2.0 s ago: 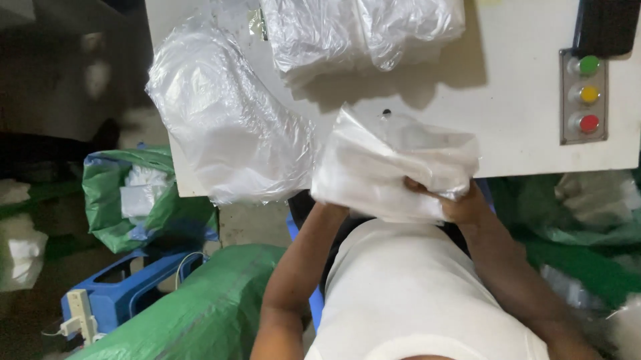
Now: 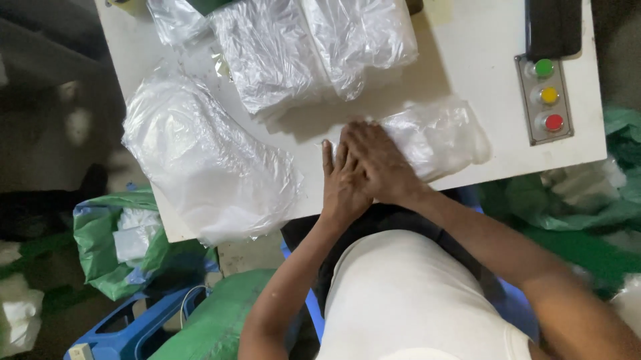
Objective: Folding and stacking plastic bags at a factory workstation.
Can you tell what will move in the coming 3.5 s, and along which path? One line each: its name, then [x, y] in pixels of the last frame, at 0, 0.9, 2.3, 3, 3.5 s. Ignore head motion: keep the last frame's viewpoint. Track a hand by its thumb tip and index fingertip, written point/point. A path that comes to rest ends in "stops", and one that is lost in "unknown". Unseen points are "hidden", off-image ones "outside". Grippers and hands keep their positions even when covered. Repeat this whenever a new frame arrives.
folded white plastic bag bundle: [421, 143] [392, 183] [328, 146] [373, 168] [327, 160]
left hand: [376, 169]/[371, 137] [389, 162]/[373, 141] [350, 163]/[347, 159] [386, 185]/[390, 178] [322, 186]/[269, 149]
right hand: [338, 186]/[341, 131] [402, 148]/[404, 133] outside [396, 178]/[405, 179] [345, 168]/[341, 137]

